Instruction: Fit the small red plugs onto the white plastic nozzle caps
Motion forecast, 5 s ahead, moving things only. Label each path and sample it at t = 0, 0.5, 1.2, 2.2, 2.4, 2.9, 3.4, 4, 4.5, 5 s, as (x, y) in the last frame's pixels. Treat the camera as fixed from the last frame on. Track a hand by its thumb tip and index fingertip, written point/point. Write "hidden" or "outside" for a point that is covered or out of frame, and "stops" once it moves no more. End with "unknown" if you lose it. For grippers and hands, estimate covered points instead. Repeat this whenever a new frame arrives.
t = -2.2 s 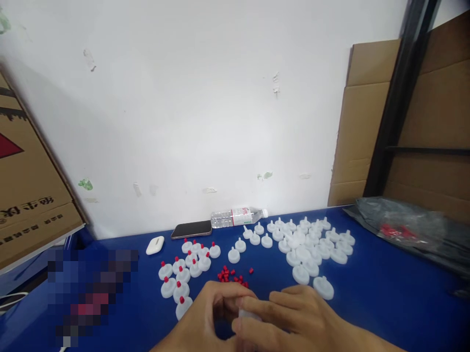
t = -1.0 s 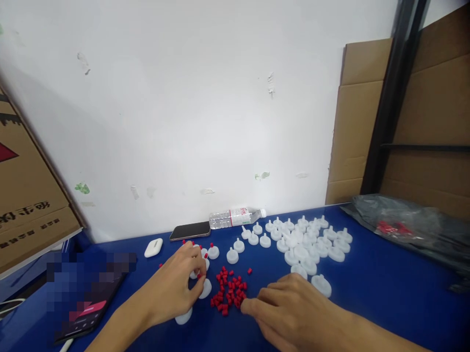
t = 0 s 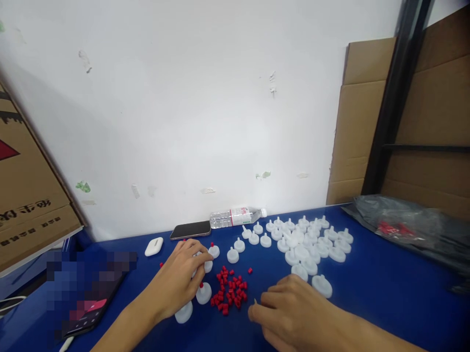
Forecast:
white plastic nozzle cap: hidden hidden hidden hidden (249, 273) (250, 286) (249, 296) (249, 306) (249, 305) (234, 267)
small red plug: hidden hidden hidden hidden (223, 271) (239, 284) (240, 303) (244, 325) (248, 329) (226, 264)
left hand: (203, 262)/(217, 264) (205, 263)/(217, 265) (204, 272)/(216, 276) (215, 263)/(220, 269) (220, 271)/(227, 275) (241, 283)/(242, 288) (245, 311)/(250, 273) (253, 344)/(268, 315) (256, 350)/(257, 293) (225, 266)/(228, 267)
right hand: (270, 318)/(268, 328) (269, 317)/(267, 325) (277, 249)/(271, 237) (276, 253)/(263, 241) (268, 286)/(245, 278) (256, 296)/(243, 292) (262, 315)/(246, 316) (266, 330)/(248, 331) (268, 330)/(252, 330) (261, 289)/(236, 274)

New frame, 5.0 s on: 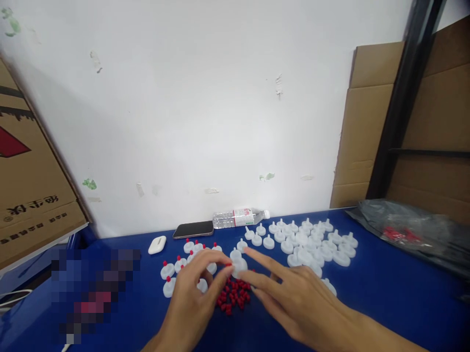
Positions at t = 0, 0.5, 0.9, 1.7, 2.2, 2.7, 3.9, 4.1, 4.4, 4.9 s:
white plastic nozzle cap: (239, 267) (222, 256) (216, 257) (212, 259) (215, 262) stops
white plastic nozzle cap: (235, 254) (235, 254) (235, 254) (235, 254) (236, 254) (240, 256) (249, 282) (250, 284) (251, 287) (247, 314)
small red plug: (231, 264) hidden hidden hidden hidden (215, 253) stops
small red plug: hidden hidden hidden hidden hidden hidden (238, 268) (242, 276) (244, 281) (247, 315)
left hand: (230, 266)/(233, 267) (215, 256)/(223, 255) (211, 257)/(220, 257) (212, 258)/(222, 256) (212, 257)/(223, 254) (210, 266)/(228, 265) (236, 268)/(240, 268) (240, 274)/(244, 274) (245, 280)/(248, 281) (251, 330)/(262, 290)
right hand: (265, 290)/(241, 274) (266, 288)/(250, 284) (263, 283)/(250, 279) (237, 292)/(228, 256) (240, 286)/(230, 256) (243, 284)/(235, 260) (257, 296)/(243, 290) (256, 302)/(242, 297) (255, 300)/(242, 296) (259, 329)/(250, 326)

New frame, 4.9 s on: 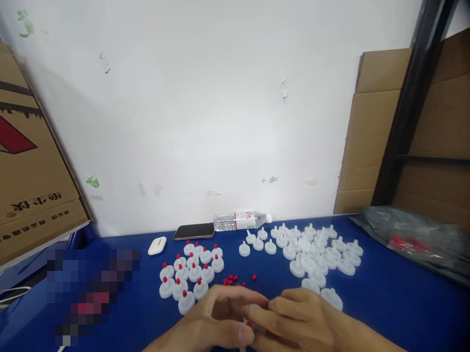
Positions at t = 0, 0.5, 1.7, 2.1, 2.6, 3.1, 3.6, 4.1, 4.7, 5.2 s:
white plastic nozzle cap: (248, 323) (247, 332) (254, 298) (226, 262) (216, 262) (219, 269) stops
white plastic nozzle cap: (270, 247) (270, 247) (270, 247) (270, 247) (270, 247) (270, 247) (270, 247) (266, 262) (270, 269) (267, 265)
small red plug: (249, 325) (247, 338) (245, 290) hidden hidden hidden hidden (219, 262) stops
left hand: (253, 341)/(264, 298) outside/(265, 317) (243, 293)/(250, 295) (220, 263)/(228, 264) (213, 260)/(220, 264) (213, 261)/(219, 264) (216, 270)/(231, 263) (213, 275)/(235, 273) (219, 274)/(228, 276) (221, 275)/(225, 278)
right hand: (262, 341)/(252, 336) (265, 338)/(252, 344) (260, 311)/(248, 307) (271, 299)/(251, 296) (274, 301)/(254, 305) (273, 262)/(260, 256) (267, 264)/(261, 242) (267, 267)/(259, 261) (271, 270)/(263, 268) (272, 268)/(264, 273)

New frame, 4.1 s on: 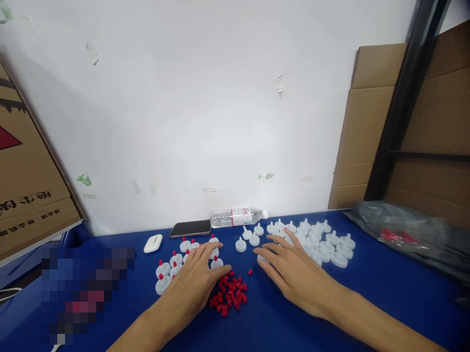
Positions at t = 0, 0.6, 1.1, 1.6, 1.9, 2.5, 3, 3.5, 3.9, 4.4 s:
white plastic nozzle cap: (262, 257) (266, 264) (263, 260) (252, 279) (252, 278) (249, 284) (250, 298) (225, 265) (215, 278) (206, 273)
small red plug: hidden hidden (223, 276) (238, 281) (238, 282) (237, 284) (239, 294) hidden hidden hidden
left hand: (210, 271)/(231, 269) (216, 269)/(225, 272) (217, 271)/(222, 274) (233, 281)/(241, 283) (233, 285)/(246, 282) (230, 284)/(240, 287) (238, 300)/(239, 321) (222, 256)/(223, 265) (215, 260)/(207, 280) (203, 262)/(200, 272)
right hand: (263, 262)/(256, 256) (267, 265)/(259, 263) (267, 262)/(260, 267) (258, 280)/(246, 288) (261, 279)/(246, 288) (269, 292)/(248, 296) (270, 302)/(250, 317) (270, 284)/(251, 268) (269, 296)/(247, 281) (265, 263)/(253, 257)

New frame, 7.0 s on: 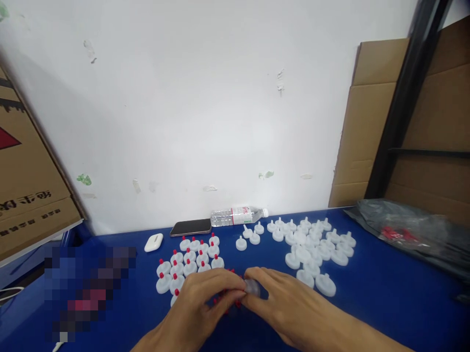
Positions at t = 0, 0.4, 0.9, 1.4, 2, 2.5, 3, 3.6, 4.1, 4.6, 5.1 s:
white plastic nozzle cap: (252, 287) (251, 281) (248, 286) (254, 310) (257, 342) (247, 313) (220, 299) (200, 289) hidden hidden hidden
white plastic nozzle cap: (255, 239) (255, 239) (255, 239) (255, 239) (255, 239) (255, 239) (255, 239) (255, 239) (254, 238) (258, 251) (260, 260)
small red plug: (243, 290) (239, 284) (236, 285) (237, 303) hidden hidden hidden (200, 284) hidden hidden hidden
left hand: (240, 290)/(250, 293) (235, 284)/(243, 284) (237, 287)/(241, 285) (235, 305)/(235, 320) (243, 333)/(239, 347) (226, 303)/(230, 322) (210, 276)/(196, 298) (208, 279)/(202, 290) (209, 290)/(213, 290) (213, 290)/(215, 294) (215, 280)/(218, 286)
right hand: (270, 302)/(243, 299) (259, 287)/(242, 286) (257, 302)/(240, 299) (264, 321)/(254, 332) (264, 351)/(238, 328) (254, 322)/(239, 326) (270, 252)/(257, 240) (267, 254)/(256, 249) (253, 263)/(248, 240) (262, 256)/(251, 246) (268, 259)/(259, 260)

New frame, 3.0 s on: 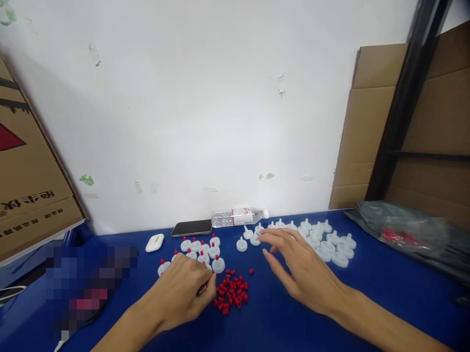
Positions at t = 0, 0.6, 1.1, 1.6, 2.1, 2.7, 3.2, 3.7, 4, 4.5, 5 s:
white plastic nozzle cap: (222, 299) (202, 289) hidden hidden hidden hidden hidden hidden hidden hidden (202, 294)
white plastic nozzle cap: (255, 240) (255, 240) (255, 239) (259, 252) (261, 261) (246, 273) (246, 276) (246, 277) (246, 281) (247, 280) (193, 228)
small red plug: hidden hidden hidden hidden (224, 280) (232, 277) (233, 277) (234, 277) (234, 278) (208, 249) (187, 227)
left hand: (212, 277)/(198, 297) (209, 279)/(204, 290) (211, 290)/(215, 290) (214, 290)/(216, 295) (217, 280)/(220, 286) (227, 276)/(233, 276) (231, 284)/(244, 280) (236, 274)/(243, 278) (232, 279)/(237, 288) (234, 284)/(235, 308) (187, 228)/(190, 227)
right hand: (271, 253)/(258, 240) (269, 255)/(257, 250) (254, 263)/(249, 241) (263, 257)/(252, 247) (269, 260)/(260, 261) (256, 271)/(249, 280) (255, 275)/(248, 285) (250, 287)/(239, 261) (255, 290)/(241, 274) (267, 289)/(242, 284) (267, 283)/(249, 282)

